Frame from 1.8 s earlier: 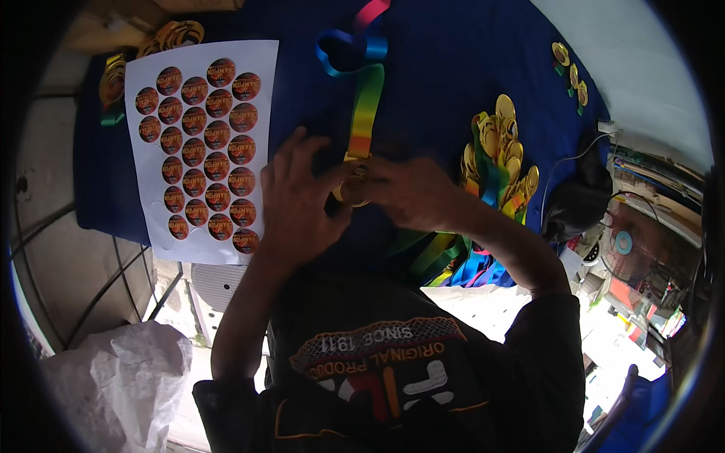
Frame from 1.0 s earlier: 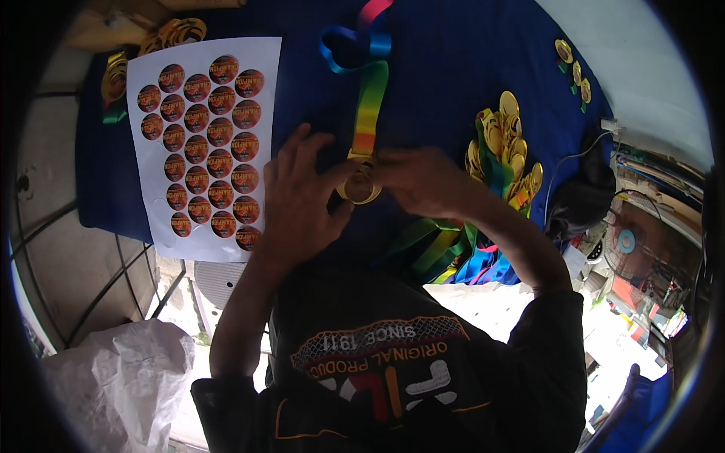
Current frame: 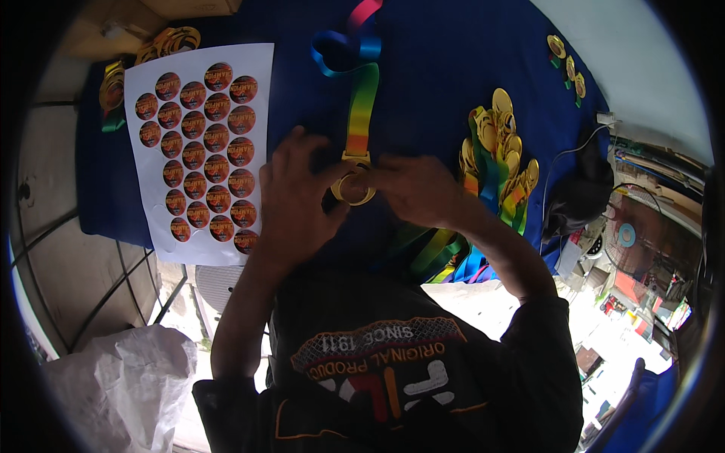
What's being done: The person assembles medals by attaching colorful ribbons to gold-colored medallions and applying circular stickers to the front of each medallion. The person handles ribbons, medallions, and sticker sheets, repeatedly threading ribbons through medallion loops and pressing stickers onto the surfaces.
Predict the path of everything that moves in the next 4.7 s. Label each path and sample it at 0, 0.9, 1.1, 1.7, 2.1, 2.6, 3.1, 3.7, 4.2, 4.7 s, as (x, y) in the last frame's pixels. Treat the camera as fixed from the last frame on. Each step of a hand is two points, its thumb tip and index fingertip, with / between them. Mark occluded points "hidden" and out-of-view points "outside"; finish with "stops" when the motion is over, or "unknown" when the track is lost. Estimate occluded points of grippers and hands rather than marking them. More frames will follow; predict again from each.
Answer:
gold medal with rainbow ribbon: (353, 186) (330, 156) (317, 164) (143, 227) (88, 278) (129, 308) (284, 354) hidden hidden hidden
left hand: (340, 205)/(348, 166) (344, 164)/(334, 135) (328, 165)/(328, 143) (193, 181)/(182, 154) (171, 168)/(171, 153) (205, 183)/(201, 169) (350, 176)/(323, 145) unknown
right hand: (383, 198)/(355, 189) (357, 138)/(351, 125) (348, 152)/(345, 135) (618, 65)/(633, 34) unknown

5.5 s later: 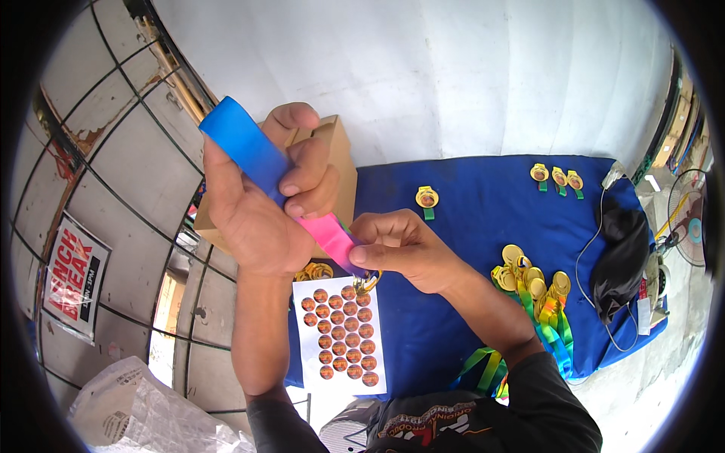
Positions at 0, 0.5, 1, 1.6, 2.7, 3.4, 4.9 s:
gold medal with rainbow ribbon: (367, 281) (365, 284) (373, 286) (381, 293) (382, 287) (376, 330) (396, 303)
left hand: (204, 125)/(310, 111) (192, 126)/(289, 113) (348, 255)/(328, 210) (357, 309)/(326, 264) (301, 243)/(370, 222) (308, 269)/(367, 248) (429, 354)/(427, 352)
right hand: (357, 253)/(348, 263) (350, 250)/(361, 261) (353, 255)/(378, 257) (361, 283)/(361, 273) (381, 262)/(388, 248) (369, 314)/(365, 276) (410, 298)/(404, 295)

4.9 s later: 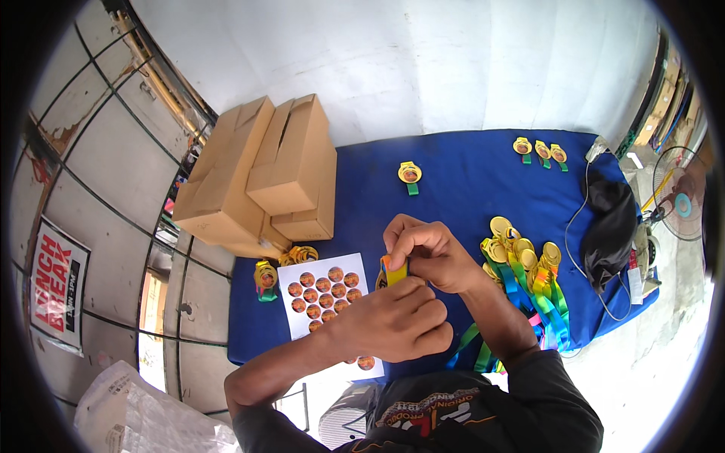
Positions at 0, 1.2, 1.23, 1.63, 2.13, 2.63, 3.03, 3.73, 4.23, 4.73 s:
gold medal with rainbow ribbon: (389, 279) (505, 195) (509, 193) (539, 175) (533, 177) (533, 177) (535, 176) (533, 175) (537, 169) (537, 169)
left hand: (427, 331)/(426, 328) (489, 223)/(485, 206) (495, 219)/(493, 203) (538, 196)/(535, 189) (538, 204)/(533, 195) (539, 207)/(535, 199) (538, 206)/(535, 195) (539, 208)/(536, 194) (496, 234)/(490, 217) (515, 242)/(508, 228)
right hand: (403, 272)/(397, 269) (502, 189)/(496, 172) (507, 187)/(502, 170) (538, 169)/(529, 160) (536, 174)/(527, 171) (534, 173)/(535, 174) (538, 182)/(537, 177) (534, 177)/(535, 177) (524, 220)/(524, 218) (554, 265)/(551, 253)

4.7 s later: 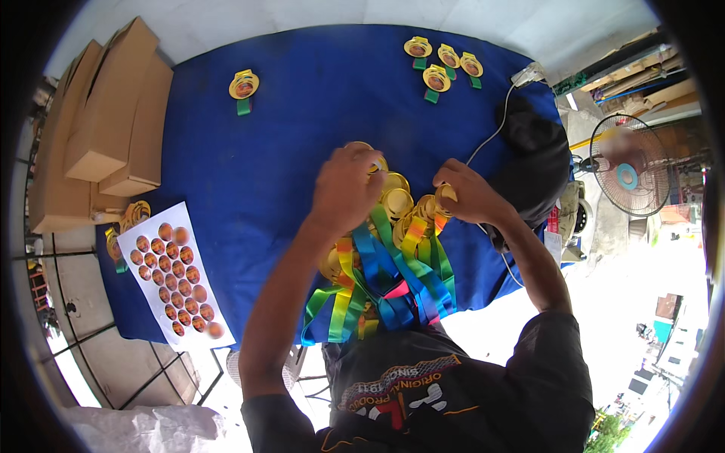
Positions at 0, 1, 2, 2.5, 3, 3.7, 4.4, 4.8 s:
gold medal with rainbow ribbon: (446, 199) hidden (258, 312) hidden hidden hidden (269, 305) (269, 305)
white sheet of round stickers: (173, 280) (173, 280) (179, 280) (145, 294) (137, 337) (160, 363) (171, 359) (171, 356)
round orange sticker: (136, 257) (136, 257) (152, 269) (136, 302) (121, 337) (127, 349) (133, 338) (129, 334)
left hand: (384, 176)/(377, 155) (172, 319)/(194, 312) (154, 269)/(144, 271) (134, 309)/(144, 304) (140, 355)/(129, 335) (142, 357)/(135, 351) (146, 351)/(143, 342) (146, 348)/(143, 338)
right hand: (445, 204)/(442, 189) outside (262, 308)/(257, 292) (172, 333)/(144, 318) (148, 339)/(117, 331) (143, 351)/(131, 346) (144, 338)/(146, 332) (141, 331)/(144, 329)

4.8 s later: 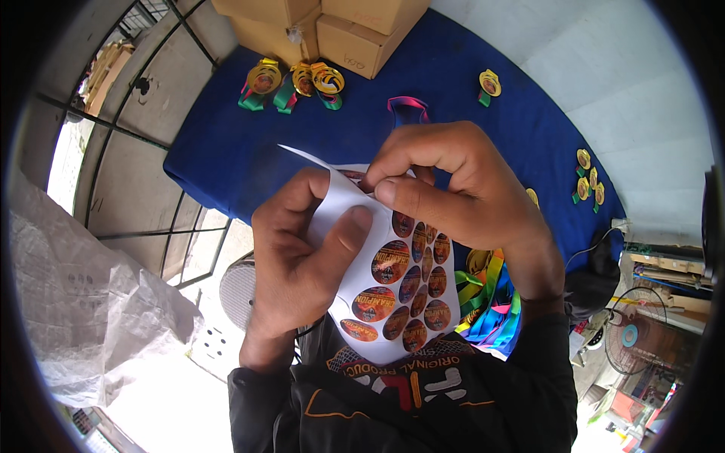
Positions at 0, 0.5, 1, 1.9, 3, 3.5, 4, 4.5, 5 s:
white sheet of round stickers: (385, 247) (380, 227) (380, 225) (294, 182) stops
round orange sticker: (357, 179) (353, 174) (348, 165) (462, 203) (402, 253) (396, 277) (392, 270) stops
left hand: (363, 214)/(361, 199) (354, 206)/(352, 184) (349, 201)/(353, 172) (288, 123)/(299, 98) (404, 264)/(401, 261) (397, 277)/(391, 272) (392, 273)/(388, 268) (392, 271)/(387, 268) (392, 267)/(382, 268)
right hand: (381, 192)/(374, 191) (378, 185)/(371, 175) (372, 167)/(368, 160) (491, 210)/(479, 196) (424, 264)/(432, 248) (415, 280)/(419, 277) (411, 277)/(417, 276) (412, 275)/(417, 275) (409, 271)/(416, 274)

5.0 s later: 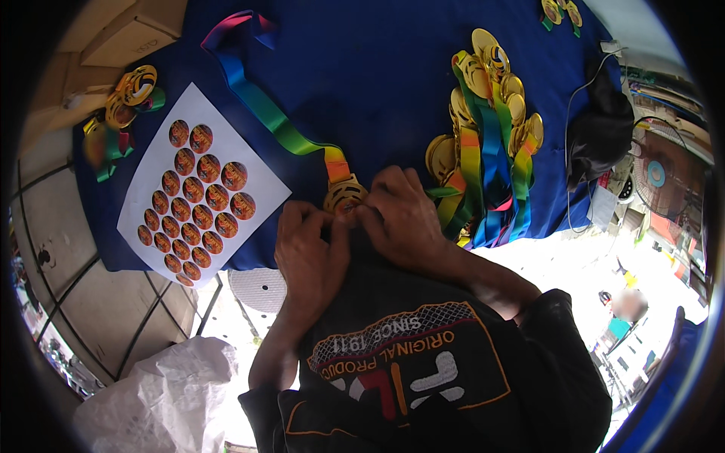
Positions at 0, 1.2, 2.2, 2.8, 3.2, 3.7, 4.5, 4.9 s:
gold medal with rainbow ribbon: (346, 203) (347, 203) (346, 203) (345, 202) (344, 202) (341, 200) (57, 247) hidden
round orange sticker: (347, 211) (348, 210) (347, 210) (347, 208) (346, 208) (343, 204) (76, 268) hidden
left hand: (339, 218)/(329, 224) (343, 217)/(331, 224) (343, 215)/(330, 225) (346, 214)/(331, 228) (345, 215)/(331, 227) (340, 213)/(329, 222) (87, 295)/(69, 164) unknown

